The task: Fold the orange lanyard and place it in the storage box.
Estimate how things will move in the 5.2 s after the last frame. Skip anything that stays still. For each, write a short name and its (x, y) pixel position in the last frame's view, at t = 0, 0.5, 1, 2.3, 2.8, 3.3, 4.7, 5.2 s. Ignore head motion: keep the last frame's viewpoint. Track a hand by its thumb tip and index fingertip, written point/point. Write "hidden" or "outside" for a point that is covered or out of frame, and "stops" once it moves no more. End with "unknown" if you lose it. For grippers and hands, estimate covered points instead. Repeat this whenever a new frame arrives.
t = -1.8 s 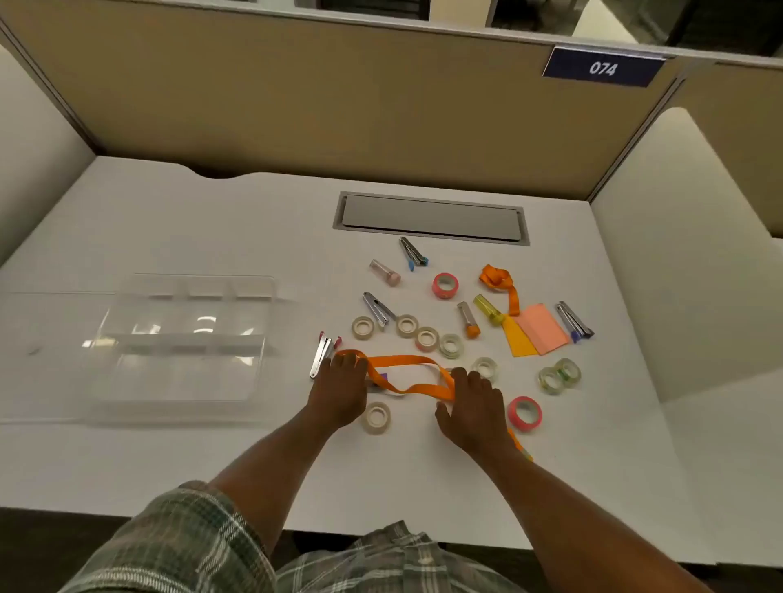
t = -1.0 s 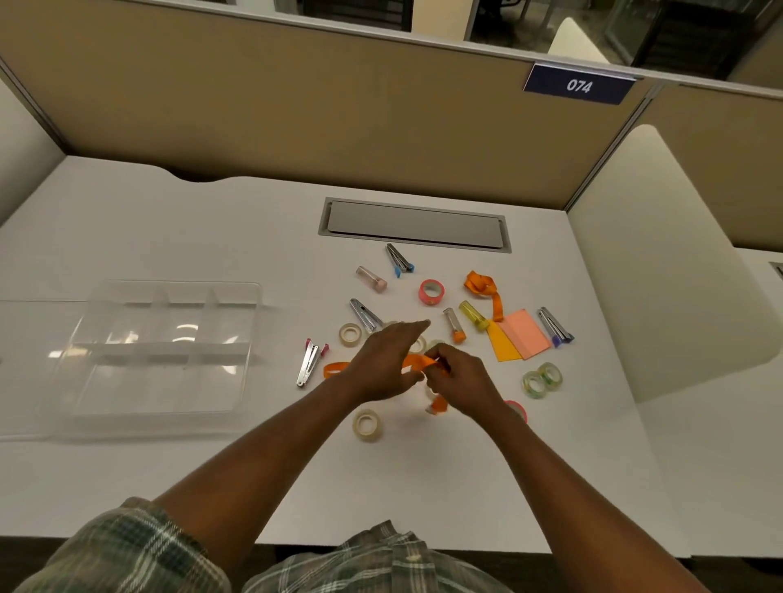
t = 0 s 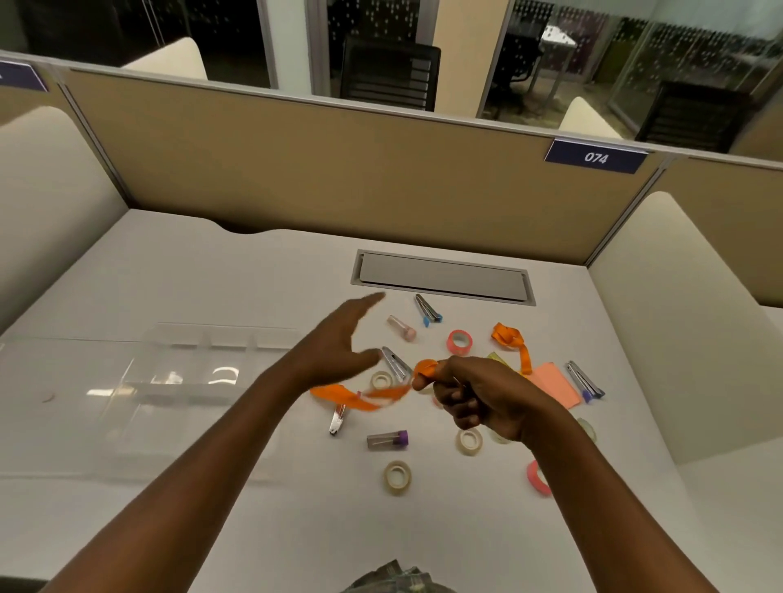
orange lanyard: (379, 393) (376, 385) (395, 297) (400, 261) (413, 216) (383, 244) (395, 301) (370, 283)
left hand: (384, 351)/(387, 298) (413, 339)/(417, 324) (370, 312)/(386, 308) (429, 204)/(441, 210) (409, 229)/(430, 255) (362, 208)/(376, 239) (389, 337)/(407, 341) (334, 310)/(355, 340)
right hand: (433, 369)/(415, 388) (421, 342)/(407, 370) (464, 285)/(462, 311) (434, 180)/(452, 196) (432, 166)/(408, 152) (419, 279)/(400, 284) (408, 251)/(399, 239) (411, 242)/(401, 228)

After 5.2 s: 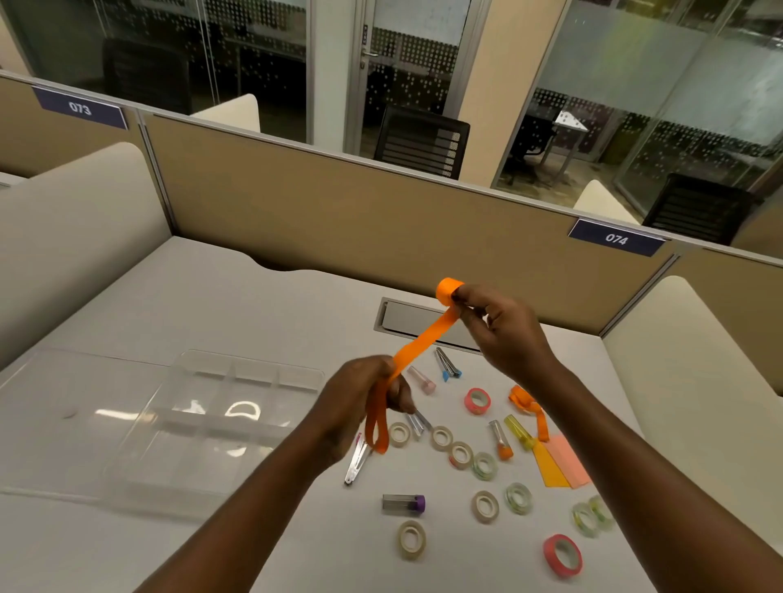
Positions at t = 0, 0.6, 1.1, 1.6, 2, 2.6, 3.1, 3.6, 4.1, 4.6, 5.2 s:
orange lanyard: (423, 341) (387, 336) (344, 383) (306, 398) (315, 390) (324, 390) (302, 398) (301, 402) stops
orange lanyard: (527, 403) (527, 403) (527, 403) (527, 403) (527, 403) (527, 403) (527, 403) (527, 403) (527, 403) (526, 381) (511, 287)
left hand: (391, 364)/(407, 395) (362, 326)/(387, 341) (331, 354)/(332, 354) (303, 370)/(311, 375) (308, 381)/(319, 371) (320, 378)/(326, 373) (301, 402)/(306, 397) (328, 402)/(328, 386) (373, 464)/(370, 446) (421, 432)/(417, 409) (492, 280)/(501, 283)
right hand: (462, 307)/(454, 293) (393, 344)/(374, 338) (351, 383)/(339, 387) (310, 399)/(300, 399) (321, 388)/(313, 393) (333, 382)/(322, 393) (341, 400)/(334, 387) (446, 396)/(448, 390) (537, 415)/(546, 394) (542, 370)/(537, 374) (537, 304)/(517, 309)

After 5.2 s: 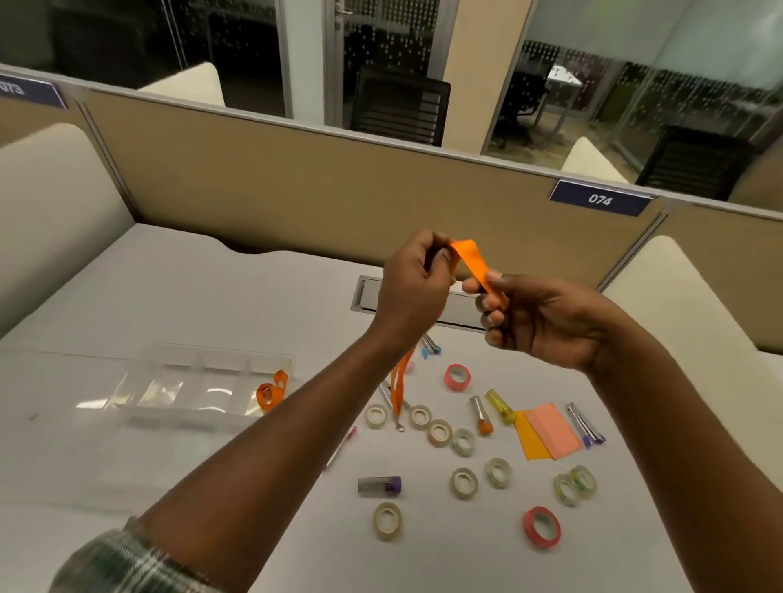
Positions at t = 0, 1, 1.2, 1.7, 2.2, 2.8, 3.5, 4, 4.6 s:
orange lanyard: (466, 259) (339, 293) (322, 349) (284, 334) (264, 349) (241, 347) (263, 376) (253, 395) (253, 395)
left hand: (442, 253)/(453, 256) (336, 351)/(350, 374) (326, 362)/(323, 356) (254, 313)/(265, 338) (243, 331)/(240, 342) (210, 343)/(229, 345) (247, 371)/(253, 371) (234, 369)/(250, 361) (266, 393)/(270, 384)
right hand: (488, 278)/(466, 284) (337, 286)/(316, 284) (334, 321)/(328, 318) (281, 331)/(261, 337) (264, 335)/(266, 357) (246, 337)/(245, 339) (271, 371)/(260, 372) (297, 363)/(282, 366) (361, 415)/(352, 415)

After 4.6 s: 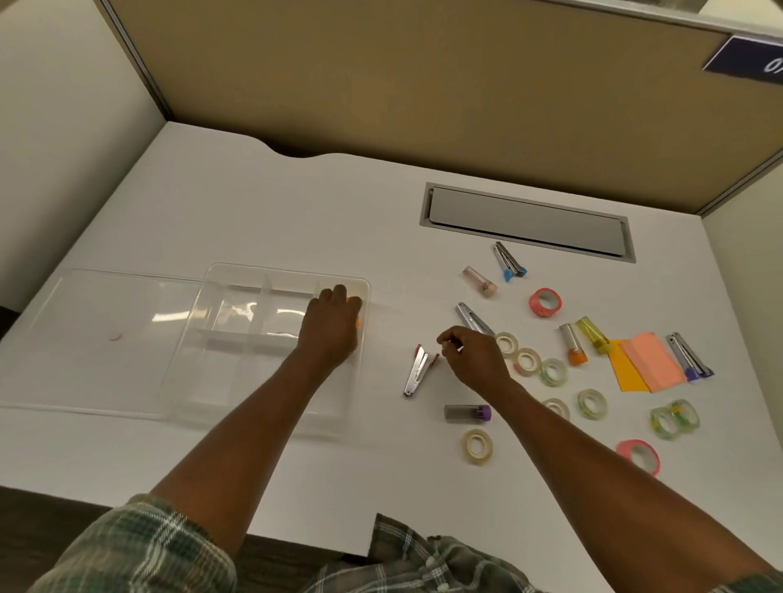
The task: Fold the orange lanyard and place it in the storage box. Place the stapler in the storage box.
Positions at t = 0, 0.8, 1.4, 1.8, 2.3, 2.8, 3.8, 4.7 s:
pink-tipped stapler: (418, 370) (426, 356) (444, 381) (388, 377) (344, 362) (313, 358) (339, 385) (320, 384)
silver stapler: (473, 320) (473, 320) (473, 320) (470, 317) (485, 304) (350, 344) (345, 382) (344, 382)
left hand: (348, 320)/(350, 310) (423, 373)/(410, 332) (444, 385)/(456, 374) (382, 375)/(397, 367) (330, 351)/(353, 349) (310, 357)/(301, 333) (334, 378)/(323, 358) (480, 381)/(472, 355)
right hand: (450, 345)/(439, 344) (552, 403)/(544, 398) (498, 334)/(497, 320) (481, 328)/(487, 322) (467, 308)/(480, 292) (355, 325)/(353, 323) (340, 365)/(341, 357) (494, 364)/(492, 353)

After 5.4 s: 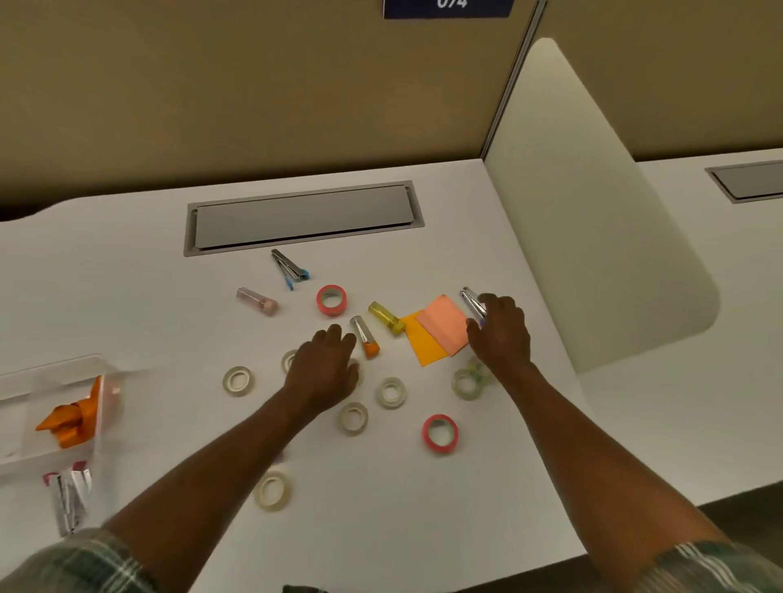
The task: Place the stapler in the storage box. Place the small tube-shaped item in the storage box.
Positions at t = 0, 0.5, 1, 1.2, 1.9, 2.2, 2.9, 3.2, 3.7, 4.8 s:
blue-tipped stapler: (289, 268) (280, 253) (302, 278) (303, 272) (205, 403) (88, 486) (56, 484) (70, 484) (62, 493) (62, 493)
purple-tipped stapler: (475, 306) (474, 307) (475, 306) (479, 299) (275, 370) (134, 453) (89, 482) (84, 483) (85, 463) (85, 463)
purple-capped tube: (257, 457) (257, 457) (257, 457) (257, 457) (257, 457) (257, 457) (257, 457) (257, 457) (257, 457) (270, 444)
left hand: (356, 365)/(350, 345) (300, 283)/(304, 268) (299, 279)/(297, 264) (290, 271)/(295, 260) (191, 413)/(199, 399) (79, 503)/(75, 493) (55, 500)/(36, 497) (66, 501)/(37, 488) (155, 486)/(135, 456) (259, 464)/(270, 444)
right hand: (472, 324)/(484, 303) (478, 319)/(487, 307) (486, 316)/(489, 304) (483, 308)/(489, 297) (247, 388)/(262, 356) (77, 465)/(105, 434) (21, 472)/(75, 439) (25, 475)/(68, 430) (230, 422)/(242, 407) (376, 390)/(380, 370)

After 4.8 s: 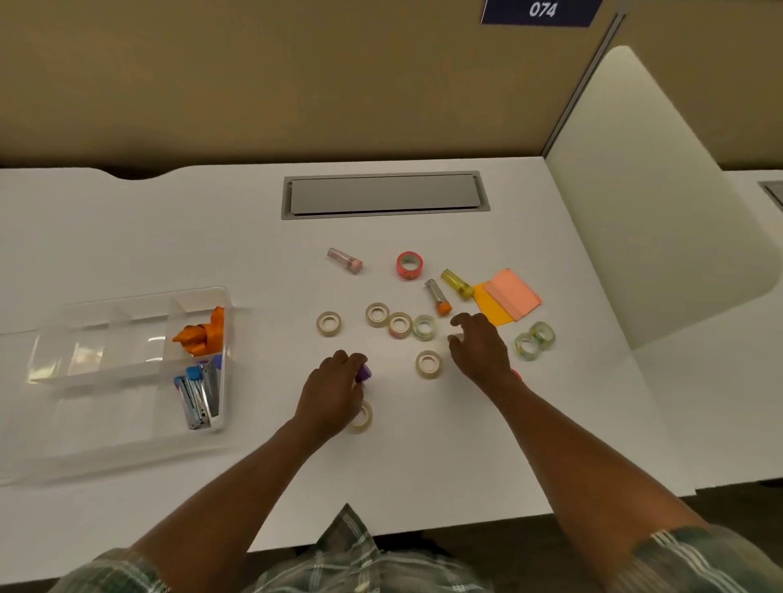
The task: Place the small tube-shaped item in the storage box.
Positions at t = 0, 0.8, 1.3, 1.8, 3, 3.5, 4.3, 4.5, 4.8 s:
purple-capped tube: (361, 373) (216, 373) (209, 380) (122, 390) (151, 397) stops
orange-capped tube: (438, 297) (389, 292) (232, 327) (130, 371) (132, 401) stops
pink-capped tube: (345, 259) (345, 259) (345, 259) (345, 259) (345, 259) (345, 259) (354, 261) (353, 267) (339, 299)
yellow tube: (458, 284) (458, 284) (458, 284) (458, 284) (458, 284) (458, 284) (461, 282) (464, 282) (431, 304)
left hand: (356, 384)/(365, 370) (215, 386)/(210, 370) (200, 385)/(195, 371) (91, 377)/(114, 375) (238, 312)/(237, 316) (360, 304)/(347, 288) (341, 271)/(343, 270) (339, 284)/(347, 285) (335, 316)/(334, 309)
right hand: (453, 338)/(455, 323) (378, 304)/(376, 284) (205, 338)/(215, 323) (90, 384)/(104, 367) (259, 330)/(271, 321) (427, 337)/(437, 332) (457, 307)/(458, 291) (456, 304)/(460, 287) (428, 313)/(428, 295)

